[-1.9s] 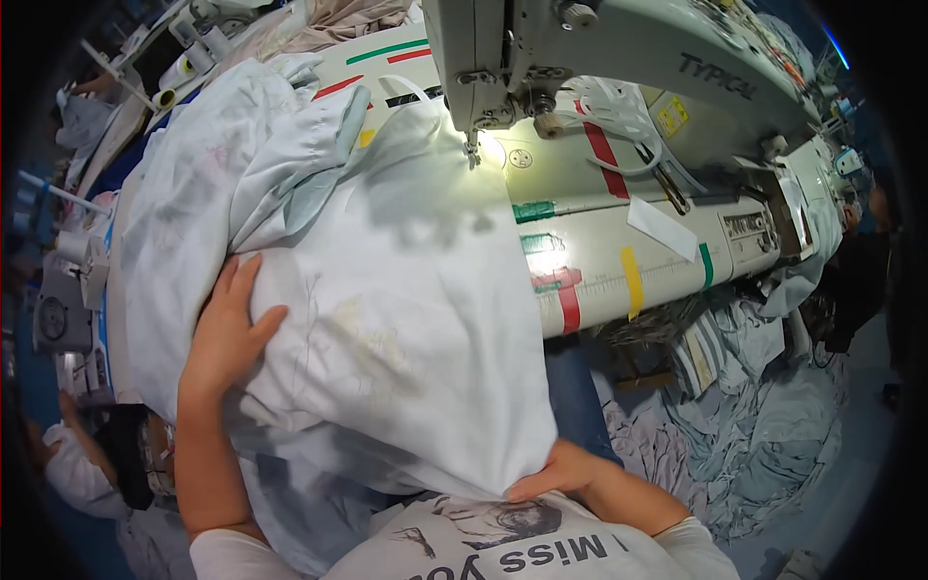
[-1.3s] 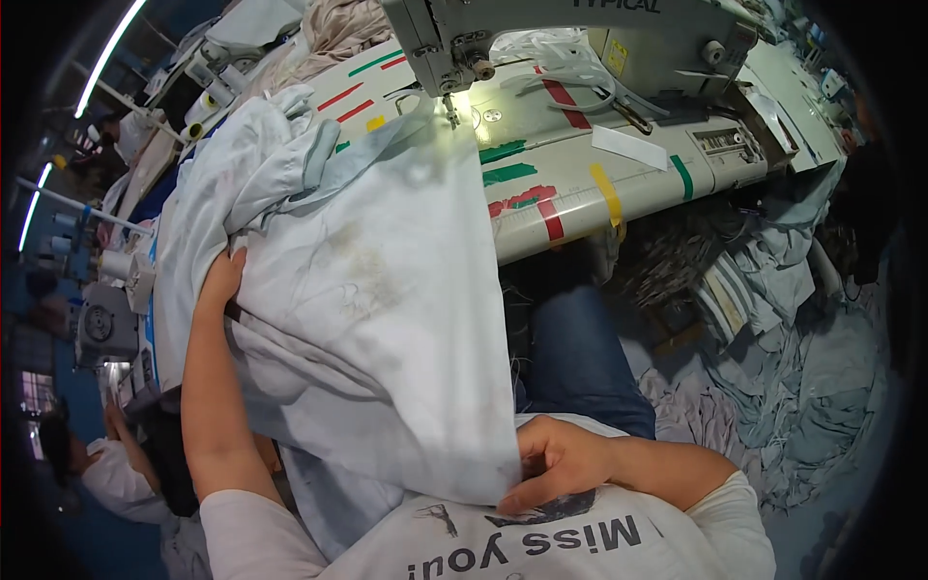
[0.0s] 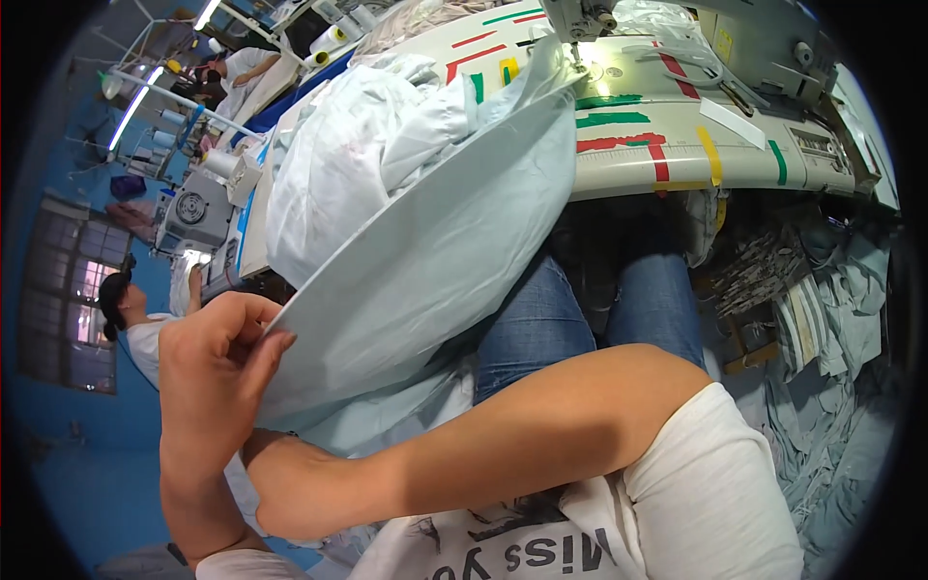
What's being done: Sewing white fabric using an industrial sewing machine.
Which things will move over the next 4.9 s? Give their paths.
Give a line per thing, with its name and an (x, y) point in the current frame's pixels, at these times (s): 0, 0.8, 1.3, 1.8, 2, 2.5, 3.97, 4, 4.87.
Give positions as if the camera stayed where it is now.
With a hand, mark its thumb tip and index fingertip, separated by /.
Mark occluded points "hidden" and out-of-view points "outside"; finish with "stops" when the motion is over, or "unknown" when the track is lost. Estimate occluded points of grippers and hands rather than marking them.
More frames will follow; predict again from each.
large white fabric sheet: (399, 225) (505, 230) (531, 234) (550, 213) (545, 199) (535, 169) (479, 179) stops
left hand: (283, 334)/(275, 321) (494, 167)/(472, 159) (576, 112)/(598, 94) (484, 102)/(483, 97) (483, 83)/(484, 79) (479, 47)/(481, 48) unknown
right hand: (273, 501)/(266, 481) (640, 365)/(632, 354) (638, 367)/(627, 355) (645, 353)/(633, 340) (644, 329)/(629, 313) (630, 221)/(615, 214) (695, 418)/(696, 420) (695, 416)/(694, 419) (686, 421)/(684, 418)

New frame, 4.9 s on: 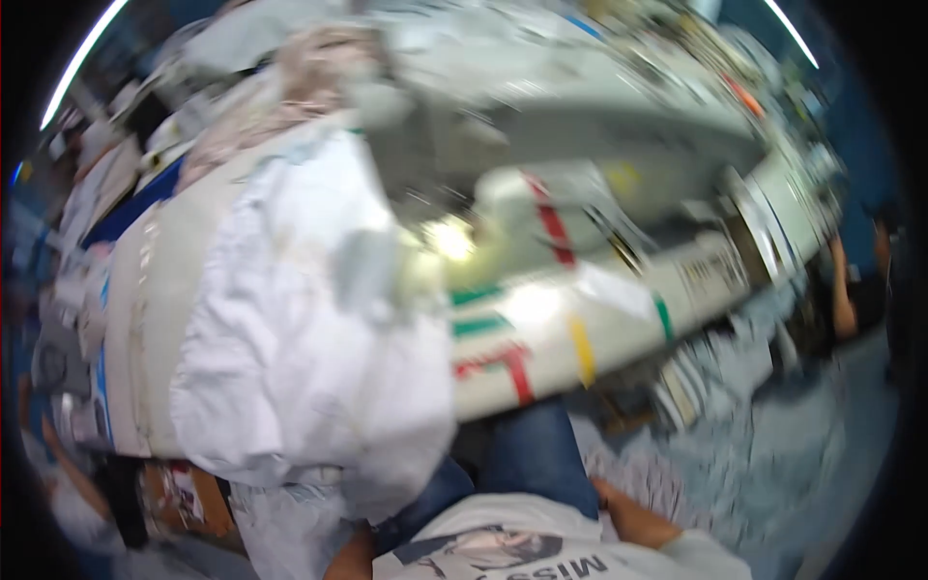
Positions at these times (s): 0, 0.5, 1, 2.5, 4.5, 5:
large white fabric sheet: (312, 326) (312, 326) (312, 326) (302, 307) (331, 311) (311, 325)
right hand: (572, 493)/(570, 488) (519, 332)/(519, 328) (566, 428)/(569, 421) (509, 503)/(501, 496) (482, 494)/(486, 457) (431, 499)/(403, 468)

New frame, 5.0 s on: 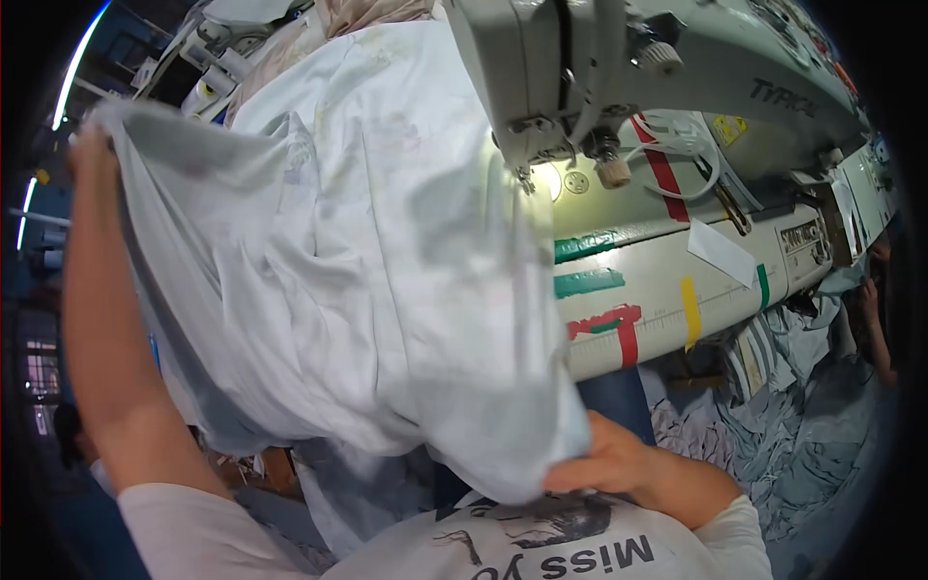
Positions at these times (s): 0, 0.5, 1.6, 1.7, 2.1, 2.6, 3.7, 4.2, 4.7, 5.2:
large white fabric sheet: (370, 275) (401, 279) (363, 340) (320, 376) (360, 429) (354, 461) (348, 459) (351, 460) (330, 503) (407, 525)
left hand: (98, 124)/(103, 117) (312, 399)/(260, 364) (141, 309)/(147, 323) (53, 259)/(57, 264) (424, 480)/(381, 483) (332, 571)/(319, 559) (396, 554)/(399, 550) outside outside outside
right hand: (541, 490)/(505, 452) (548, 486)/(515, 466) (481, 461)/(474, 472) (492, 481)/(475, 490) (469, 461)/(455, 463) (484, 488)/(472, 479) (416, 541)/(431, 551) (432, 545)/(433, 546) (489, 530)/(486, 531) (581, 565)/(567, 566)

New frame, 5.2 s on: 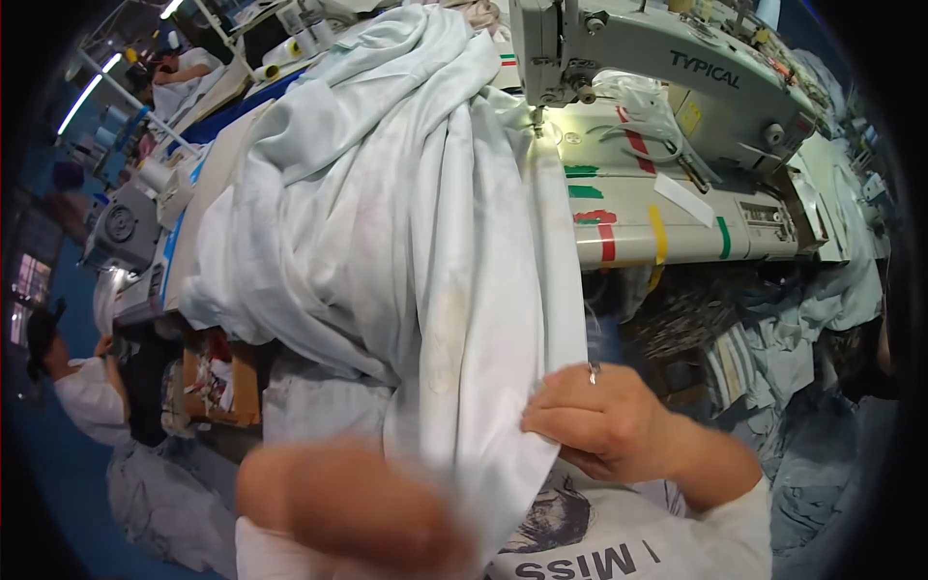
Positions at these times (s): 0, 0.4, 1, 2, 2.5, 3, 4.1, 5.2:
large white fabric sheet: (399, 246) (430, 204) (454, 160) (445, 151) (410, 241) (363, 248) (360, 235) (409, 209)
left hand: (453, 482)/(490, 442) (464, 193)/(439, 158) (462, 138)/(446, 115) (452, 70)/(446, 67) (473, 378)/(466, 360) (286, 361)/(305, 355) (268, 336)/(265, 344) (382, 409)/(397, 389)
right hand: (552, 428)/(536, 412) (567, 412)/(556, 403) (572, 324)/(562, 312) (556, 233)/(544, 220) (515, 348)/(533, 313) (508, 355)/(487, 341) (448, 445)/(440, 441) (544, 406)/(530, 394)

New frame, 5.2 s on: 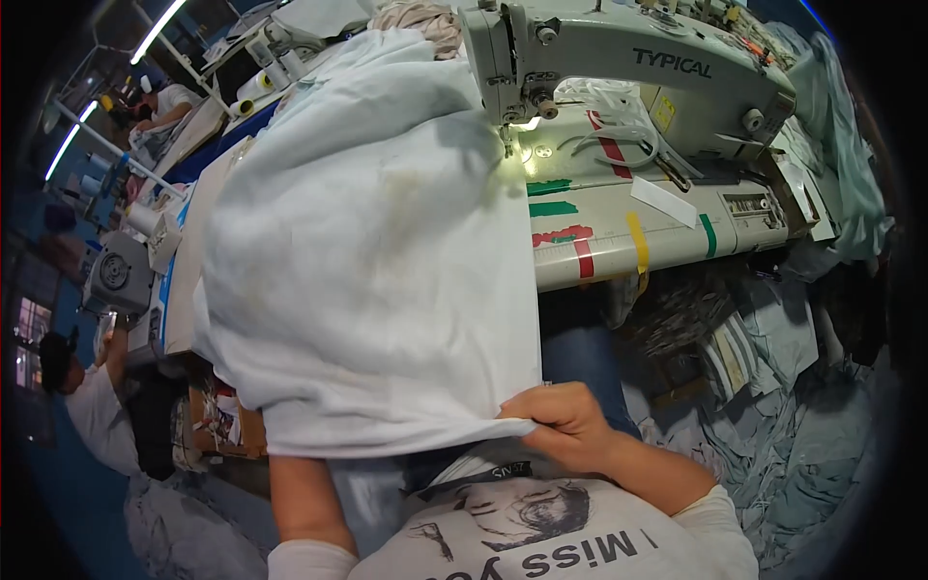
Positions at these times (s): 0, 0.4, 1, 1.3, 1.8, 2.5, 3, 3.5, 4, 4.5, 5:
large white fabric sheet: (370, 254) (378, 255) (414, 241) (422, 212) (419, 178) (403, 177) (401, 177) (397, 211) (371, 217) (396, 221) (405, 230)
left hand: (374, 445)/(385, 425) (493, 331)/(492, 278) (368, 200)/(352, 195) (377, 167)/(363, 164) (380, 118)/(369, 129) (377, 81)/(367, 88) (333, 165)/(321, 166) (340, 133)/(324, 114) (222, 209)/(215, 210) (282, 172)/(272, 145) (307, 222)/(289, 215)
right hand: (521, 434)/(505, 425) (541, 450)/(527, 441) (557, 414)/(545, 410) (553, 371)/(541, 366) (531, 289)/(518, 278) (516, 224)/(505, 221) (518, 246)/(517, 240) (523, 304)/(523, 285) (466, 343)/(458, 331) (517, 343)/(524, 326) (512, 415)/(510, 381)

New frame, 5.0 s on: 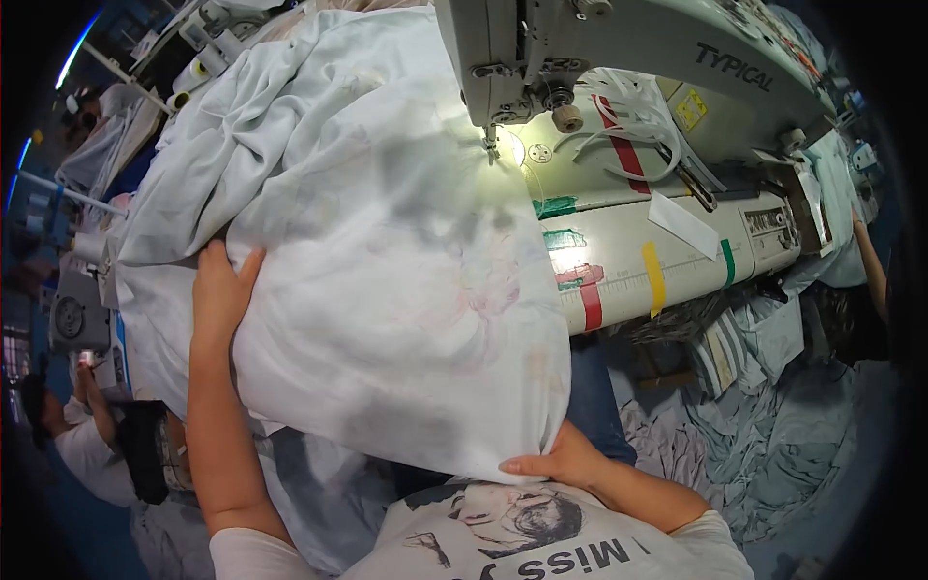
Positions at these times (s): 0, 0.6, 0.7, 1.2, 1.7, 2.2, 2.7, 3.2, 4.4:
large white fabric sheet: (362, 254) (347, 233) (357, 237) (325, 236) (354, 298) (324, 287) (309, 312) (301, 338) (246, 361)
left hand: (246, 246)/(225, 238) (234, 176)/(223, 166) (249, 194)/(236, 166) (200, 339)/(188, 308) (473, 511)/(484, 478) (386, 400)/(375, 344) (388, 397)/(371, 373) (340, 418)/(345, 405) (374, 472)/(345, 454)
right hand: (504, 468)/(499, 422) (494, 468)/(485, 445) (506, 469)/(499, 456) (521, 377)/(545, 345) (504, 512)/(511, 489) (384, 525)/(379, 520) (434, 478)/(421, 472) (405, 449)/(397, 423) (368, 477)/(366, 473)

